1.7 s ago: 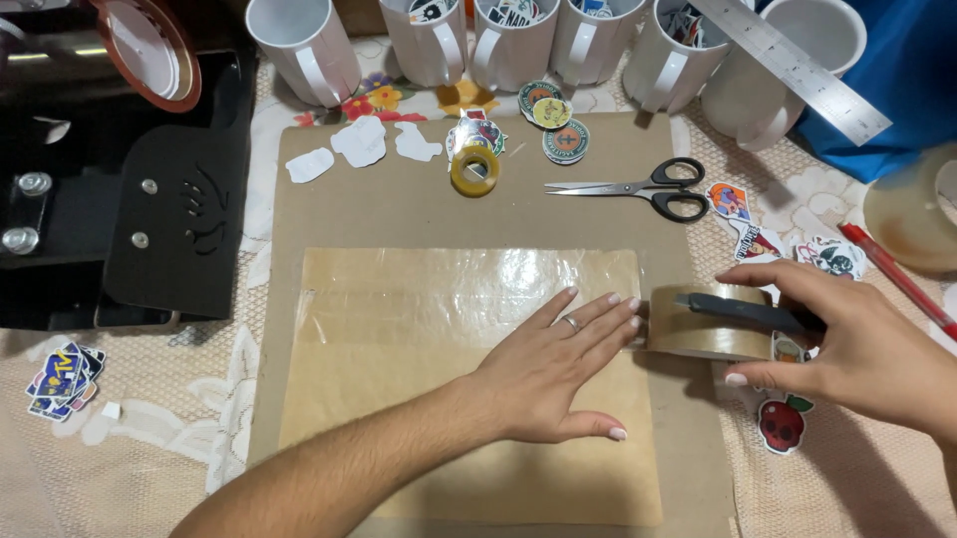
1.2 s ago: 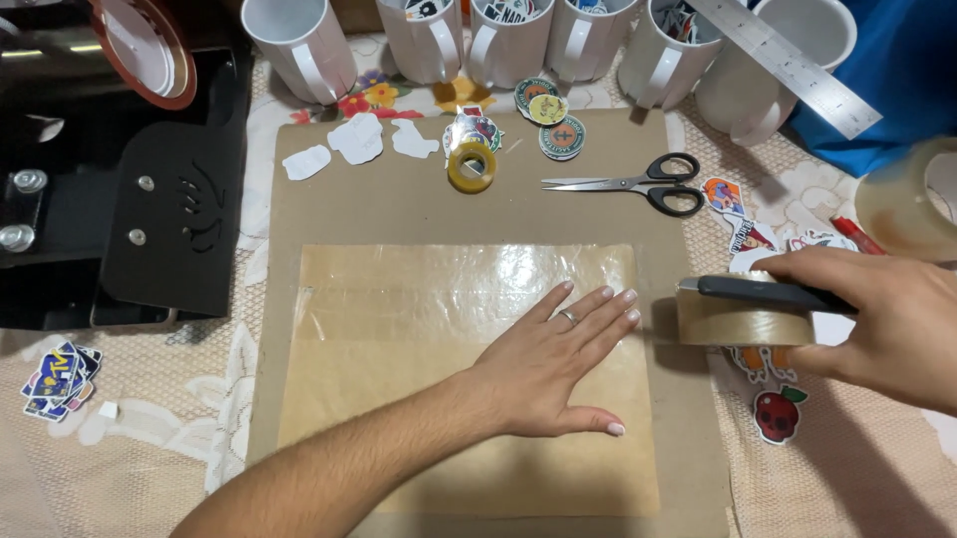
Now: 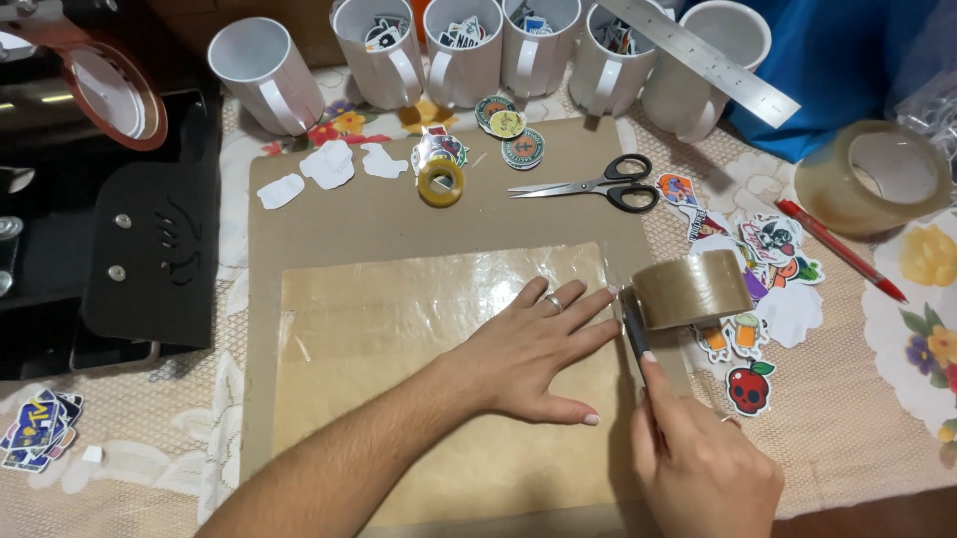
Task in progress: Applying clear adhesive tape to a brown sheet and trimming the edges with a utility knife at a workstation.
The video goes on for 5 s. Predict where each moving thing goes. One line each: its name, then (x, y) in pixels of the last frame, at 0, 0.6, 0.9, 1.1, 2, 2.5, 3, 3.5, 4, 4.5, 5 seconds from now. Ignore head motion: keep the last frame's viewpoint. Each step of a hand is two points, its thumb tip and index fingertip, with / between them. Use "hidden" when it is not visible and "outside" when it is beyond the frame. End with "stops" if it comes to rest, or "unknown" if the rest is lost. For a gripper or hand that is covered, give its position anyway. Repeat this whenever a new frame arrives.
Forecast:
wide roll of clear packing tape with brown core: (692, 290) (692, 290) (692, 290) (692, 290) (697, 293) (778, 224) (580, 255) (577, 257) (571, 260) (571, 271) (591, 324)
black utility knife: (636, 332) (631, 323) (634, 340) (644, 369) (730, 255) (887, 182) (647, 216) (644, 218) (637, 219) (644, 226) (702, 276)
left hand: (596, 423)/(614, 327) (597, 421)/(613, 327) (597, 421)/(612, 325) (598, 422)/(612, 327) (603, 422)/(618, 329) (642, 399)/(594, 295) (457, 369)/(389, 299) (416, 417)/(377, 332) (385, 377)/(291, 322) (363, 391)/(280, 336) (467, 324)/(510, 317)
right hand: (655, 390)/(654, 354) (639, 378)/(642, 342) (648, 397)/(647, 360) (665, 425)/(664, 387) (706, 337)/(707, 252) (778, 256)/(830, 175) (600, 252)/(599, 242) (597, 260)/(602, 242) (590, 265)/(594, 247) (596, 284)/(605, 243) (626, 324)/(629, 288)

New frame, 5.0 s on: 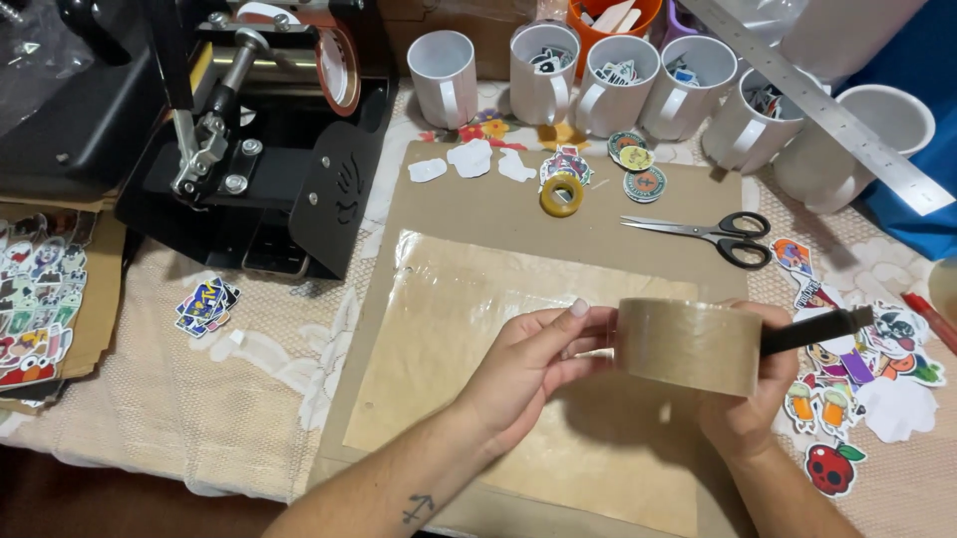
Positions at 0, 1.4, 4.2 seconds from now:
wide roll of clear packing tape with brown core: (688, 347) (776, 352) hidden
black utility knife: (815, 329) (855, 342) hidden
left hand: (582, 309)/(616, 318) (425, 257)/(423, 263) (370, 326)/(345, 296)
right hand: (724, 355)/(732, 325) (814, 406)/(826, 340) unknown

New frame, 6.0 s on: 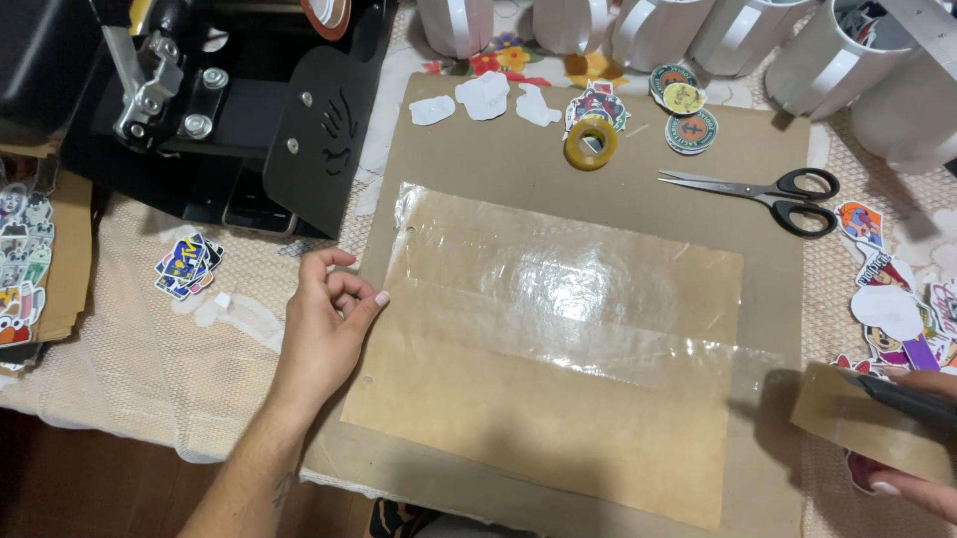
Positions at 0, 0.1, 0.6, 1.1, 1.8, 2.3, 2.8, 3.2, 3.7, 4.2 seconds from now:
wide roll of clear packing tape with brown core: (875, 423) (873, 421) (863, 421) (852, 420) (844, 416) (839, 414) (850, 423) (853, 423) (847, 405) (847, 405)
black utility knife: (909, 402) (907, 404) (891, 402) (867, 402) (858, 393) (853, 388) (836, 391) (834, 390) (895, 469) (752, 410)
left hand: (379, 296)/(353, 266) (379, 296)/(353, 265) (383, 297)/(355, 262) (387, 302)/(356, 259) (546, 421)/(525, 321) (527, 394)/(466, 298) (679, 499)/(685, 364) (688, 512)/(728, 399) (692, 511)/(753, 419) (677, 506)/(734, 410)
right hand: (870, 481)/(892, 373) (865, 483)/(886, 373) (866, 482)/(877, 370) (849, 479)/(857, 372) unknown

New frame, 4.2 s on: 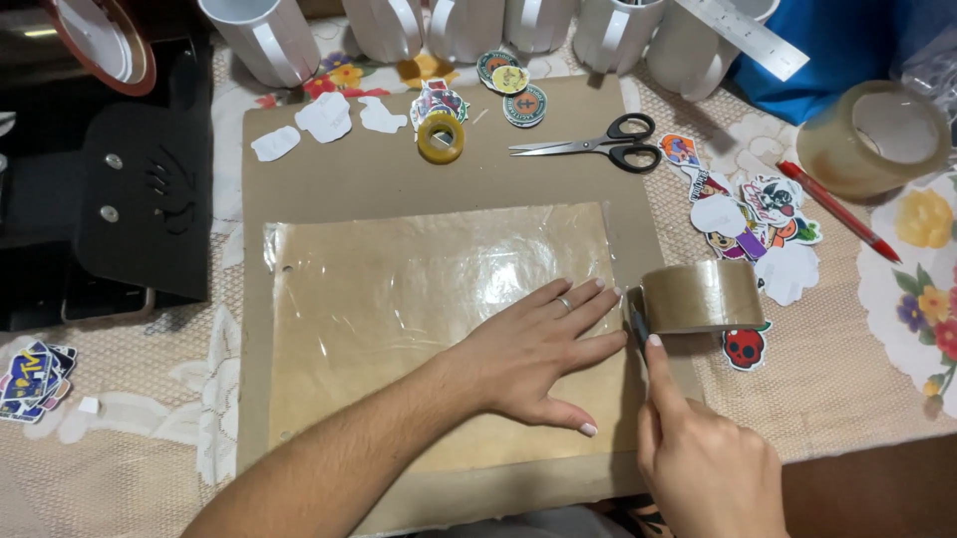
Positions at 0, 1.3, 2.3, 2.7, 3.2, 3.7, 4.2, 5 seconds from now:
wide roll of clear packing tape with brown core: (701, 297) (701, 297) (793, 274) (682, 250) (567, 317) (542, 322) (562, 321) (553, 316)
black utility knife: (640, 329) (645, 360) (888, 250) (745, 214) (637, 241) (610, 268) (617, 228) (598, 229)
left hand: (596, 432)/(622, 333) (593, 431)/(619, 333) (615, 427)/(637, 325) (425, 395)/(388, 306) (357, 358)/(401, 331) (427, 346)/(455, 308) (459, 343)/(461, 306) (442, 329)/(449, 324)
right hand: (654, 410)/(653, 341) (653, 423)/(660, 376) (821, 308)/(841, 215) (711, 272)/(713, 197) (601, 337)/(600, 264) (571, 332)/(575, 283) (576, 346)/(579, 268) (568, 341)/(563, 263)

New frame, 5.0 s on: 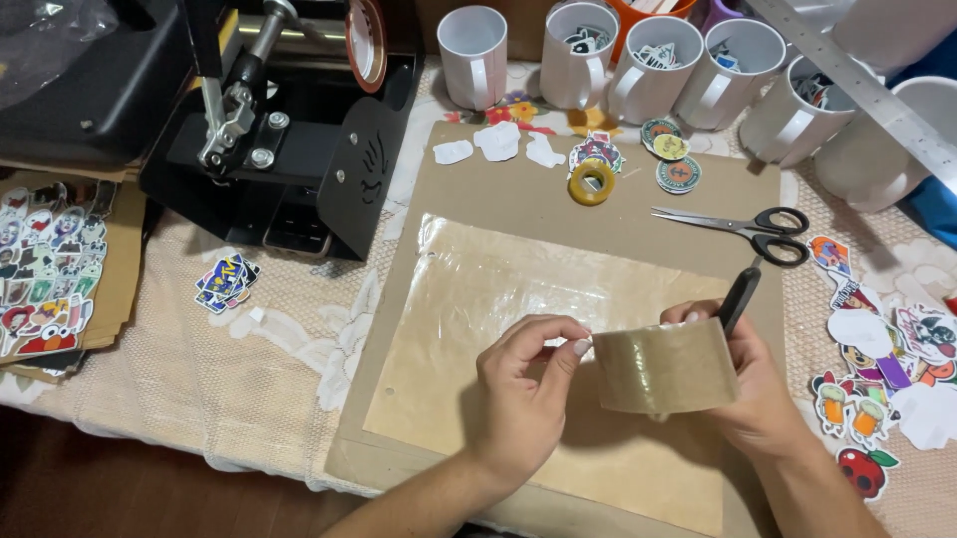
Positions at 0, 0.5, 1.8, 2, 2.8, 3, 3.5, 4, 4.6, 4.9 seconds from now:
wide roll of clear packing tape with brown core: (664, 368) (674, 366) (679, 319) (659, 315) (670, 333) (669, 333) (664, 338) (663, 353) (647, 388) (642, 389)
black utility knife: (737, 300) (753, 299) (745, 266) (746, 300) (768, 310) (769, 312) (761, 314) (758, 326) (749, 412) (737, 415)
left hand: (577, 341)/(583, 340) (593, 344)/(605, 312) (617, 376)/(602, 347) (626, 376)/(592, 355) (603, 342)/(602, 330) (601, 339)/(600, 329) (588, 339)/(588, 333) (559, 345)/(572, 345) (571, 343)/(580, 366) (572, 359)/(572, 368)
right hand: (678, 394)/(689, 322) (687, 393)/(704, 323) (708, 355)/(687, 331) (683, 370)/(688, 344) (685, 396)/(694, 359) (683, 397)/(693, 361) (684, 396)/(679, 363) (687, 403)/(689, 357) (662, 405)/(694, 384) (668, 394)/(686, 384)

